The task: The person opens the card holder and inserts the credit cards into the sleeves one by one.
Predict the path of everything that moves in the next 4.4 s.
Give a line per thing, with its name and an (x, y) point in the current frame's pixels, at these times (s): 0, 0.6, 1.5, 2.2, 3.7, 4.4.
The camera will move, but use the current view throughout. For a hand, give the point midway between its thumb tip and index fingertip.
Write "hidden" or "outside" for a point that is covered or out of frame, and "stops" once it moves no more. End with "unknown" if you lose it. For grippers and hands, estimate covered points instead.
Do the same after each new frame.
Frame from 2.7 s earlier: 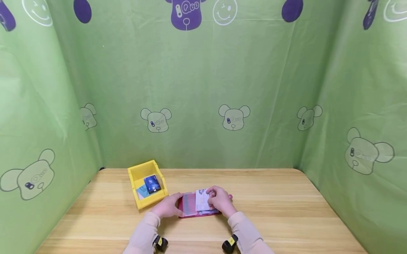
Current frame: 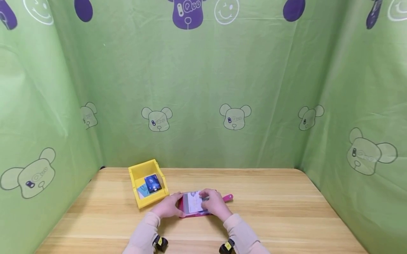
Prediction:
right hand: (211, 199) (207, 200) (221, 199) (226, 202) stops

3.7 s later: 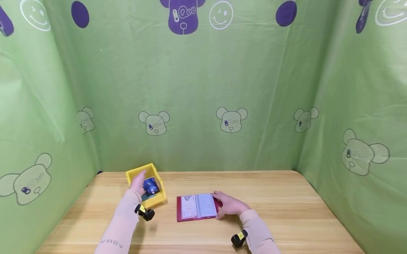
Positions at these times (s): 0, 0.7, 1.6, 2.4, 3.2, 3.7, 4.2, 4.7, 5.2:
blue credit card: (150, 186) (150, 186) (152, 184) (153, 181) (148, 175) (164, 177) (187, 194) (192, 202) (193, 204)
left hand: (154, 172) (155, 171) (159, 172) (159, 177) (153, 174) (168, 176) (191, 189) (197, 197) (198, 200)

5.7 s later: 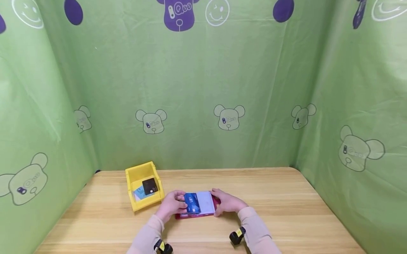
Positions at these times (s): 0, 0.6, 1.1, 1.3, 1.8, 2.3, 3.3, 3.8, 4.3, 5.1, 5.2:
blue credit card: (192, 203) (191, 203) (194, 204) (195, 204) (199, 202) (202, 202) (204, 202) (204, 201) (204, 198) (192, 200) (190, 201)
left hand: (197, 199) (196, 198) (197, 198) (198, 198) (202, 196) (205, 194) (209, 195) (213, 193) (217, 196) (200, 197) (198, 198)

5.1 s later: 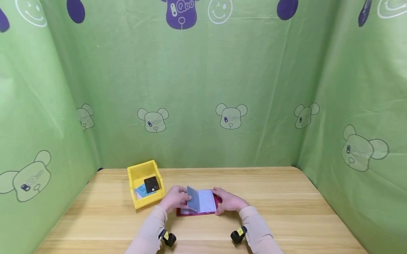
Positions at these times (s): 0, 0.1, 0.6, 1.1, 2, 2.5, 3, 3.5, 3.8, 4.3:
left hand: (202, 195) (199, 197) (194, 201) (193, 201) (165, 168) (159, 170) (160, 171) (159, 174) stops

